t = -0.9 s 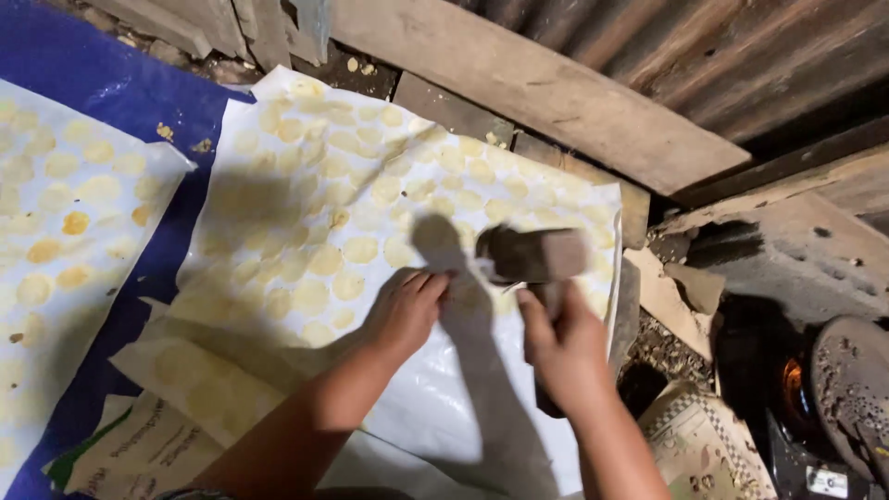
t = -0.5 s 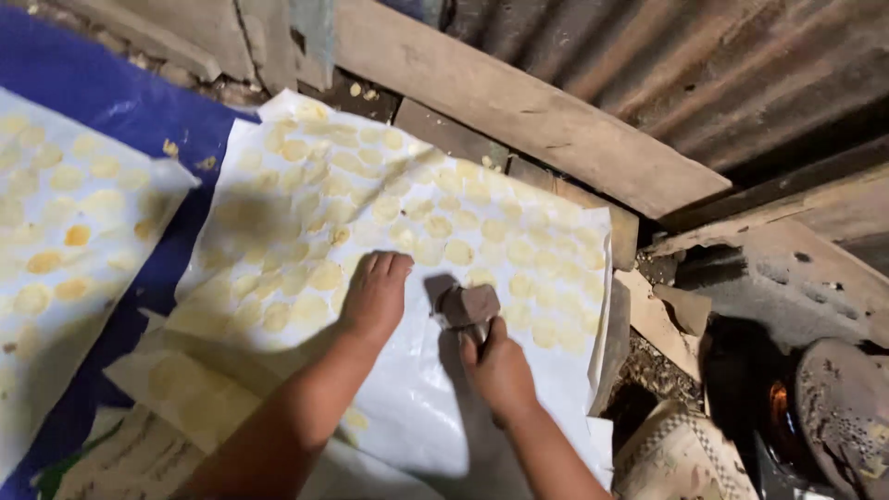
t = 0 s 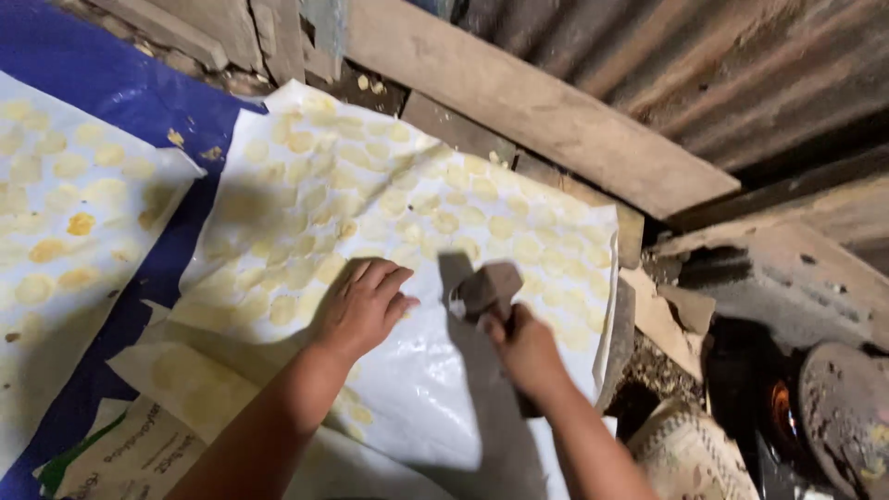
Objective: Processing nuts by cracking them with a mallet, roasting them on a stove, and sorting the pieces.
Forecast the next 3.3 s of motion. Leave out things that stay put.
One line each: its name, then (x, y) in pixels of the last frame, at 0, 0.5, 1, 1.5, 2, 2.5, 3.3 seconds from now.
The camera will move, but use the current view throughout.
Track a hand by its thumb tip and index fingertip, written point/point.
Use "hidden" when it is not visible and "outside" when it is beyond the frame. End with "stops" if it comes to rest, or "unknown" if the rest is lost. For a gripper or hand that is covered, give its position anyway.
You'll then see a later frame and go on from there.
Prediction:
dark wooden mallet: (490, 299) (517, 255) (472, 268) (525, 240) (478, 253) (472, 242) (530, 357)
left hand: (415, 299)/(410, 274) (430, 296)/(437, 281) (380, 317)/(386, 309) (434, 276)/(441, 249) (399, 265)/(385, 234) (400, 265)/(382, 230) (414, 251)/(409, 206)
right hand: (485, 323)/(503, 324) (505, 281)/(523, 287) (471, 291)/(488, 289) (507, 262)/(520, 268) (471, 276)/(495, 279) (463, 266)/(489, 269) (523, 383)/(542, 377)

